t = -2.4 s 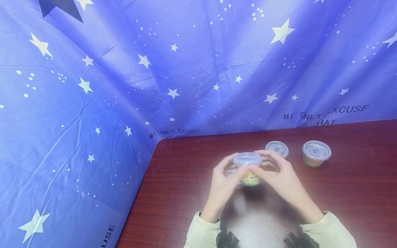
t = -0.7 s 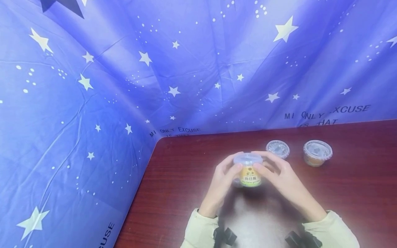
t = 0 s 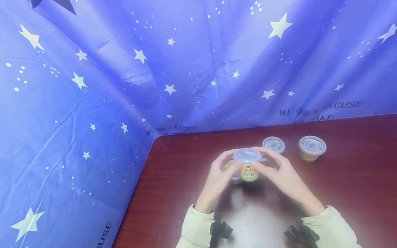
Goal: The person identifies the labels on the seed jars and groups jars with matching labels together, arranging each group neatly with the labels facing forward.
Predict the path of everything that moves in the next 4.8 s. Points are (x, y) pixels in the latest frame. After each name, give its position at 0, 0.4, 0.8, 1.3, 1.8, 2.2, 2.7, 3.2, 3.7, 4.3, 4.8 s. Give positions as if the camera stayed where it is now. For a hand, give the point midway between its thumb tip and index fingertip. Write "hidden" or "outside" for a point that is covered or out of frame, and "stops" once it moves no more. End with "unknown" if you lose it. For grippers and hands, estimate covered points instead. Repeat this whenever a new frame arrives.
seed jar with yellow sunflower label: (249, 165) (243, 158) (236, 150) (233, 144) (232, 144) (231, 146) stops
left hand: (244, 157) (239, 151) (233, 145) (231, 142) (231, 142) (229, 143) (230, 146) (227, 145) (227, 140) (244, 146) (262, 147)
right hand: (257, 155) (252, 151) (244, 145) (240, 141) (239, 141) (237, 143) (238, 146) (240, 144) (246, 138) (264, 141) (279, 143)

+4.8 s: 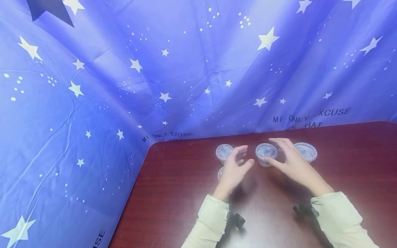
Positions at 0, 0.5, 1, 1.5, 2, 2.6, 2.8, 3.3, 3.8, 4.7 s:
seed jar with purple flower label: (266, 154) (266, 154) (266, 154) (266, 154) (265, 153) (263, 152) (261, 151) (255, 154) (250, 160) (244, 168)
left hand: (254, 153) (261, 152) (264, 151) (266, 152) (265, 151) (262, 148) (261, 148) (253, 150) (247, 153) (239, 159)
right hand: (270, 149) (275, 150) (274, 151) (273, 152) (271, 151) (269, 150) (268, 150) (263, 150) (261, 153) (256, 158)

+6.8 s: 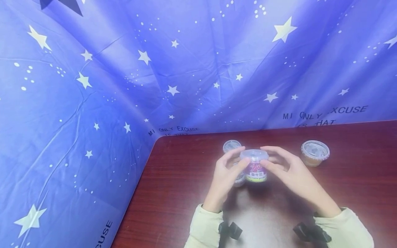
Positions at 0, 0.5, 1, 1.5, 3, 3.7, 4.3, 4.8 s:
seed jar with purple flower label: (255, 165) (256, 166) (259, 165) (263, 166) (265, 170) stops
left hand: (251, 155) (251, 156) (257, 158) (262, 161) (271, 171) (273, 160) (293, 158) (305, 156)
right hand: (265, 155) (266, 156) (268, 158) (272, 160) (272, 169) (278, 166) (297, 162) (317, 157)

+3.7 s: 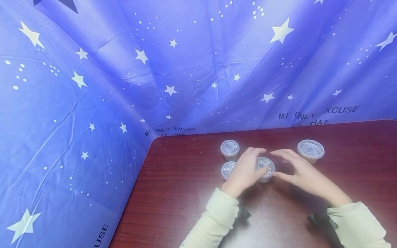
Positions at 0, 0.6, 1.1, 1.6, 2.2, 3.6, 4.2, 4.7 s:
seed jar with brownish contents: (310, 152) (310, 152) (310, 152) (310, 152) (310, 152) (311, 150) (307, 148) (299, 149)
left hand: (270, 159) (290, 157) (302, 155) (307, 153) (307, 151) (311, 149) (307, 147) (299, 148)
right hand: (275, 165) (294, 161) (312, 156) (324, 154) (323, 151) (322, 150) (317, 149) (310, 150)

